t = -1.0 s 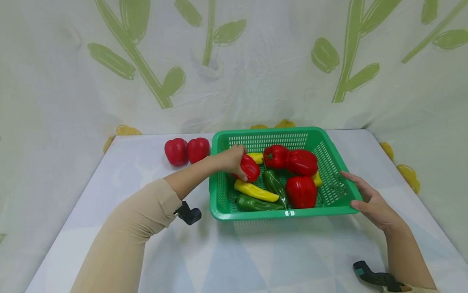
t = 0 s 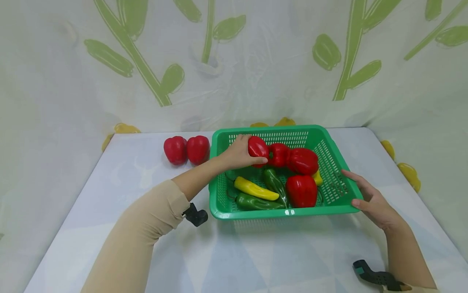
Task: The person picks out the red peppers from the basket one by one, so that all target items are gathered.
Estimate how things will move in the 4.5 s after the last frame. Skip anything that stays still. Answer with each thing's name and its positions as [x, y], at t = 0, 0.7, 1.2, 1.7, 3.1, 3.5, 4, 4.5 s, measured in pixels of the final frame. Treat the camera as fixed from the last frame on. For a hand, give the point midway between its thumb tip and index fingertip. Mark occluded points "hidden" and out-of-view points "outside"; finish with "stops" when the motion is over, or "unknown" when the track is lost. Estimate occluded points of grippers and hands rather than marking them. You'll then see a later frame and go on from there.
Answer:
red bell pepper: [257, 151] [252, 149] [244, 138] [228, 132] [166, 128] [150, 132] [142, 145] [150, 155]
left hand: [258, 150] [250, 148] [243, 138] [228, 131] [164, 126] [146, 131] [139, 144] [147, 153]

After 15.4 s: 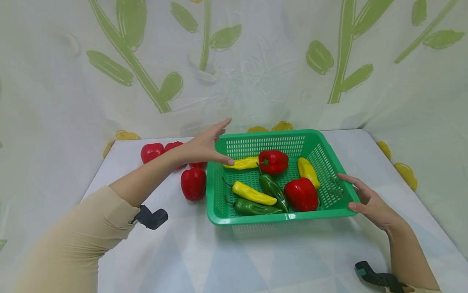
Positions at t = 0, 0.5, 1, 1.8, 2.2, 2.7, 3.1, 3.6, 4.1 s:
left hand: [232, 141] [275, 157] [296, 177] [299, 185] stops

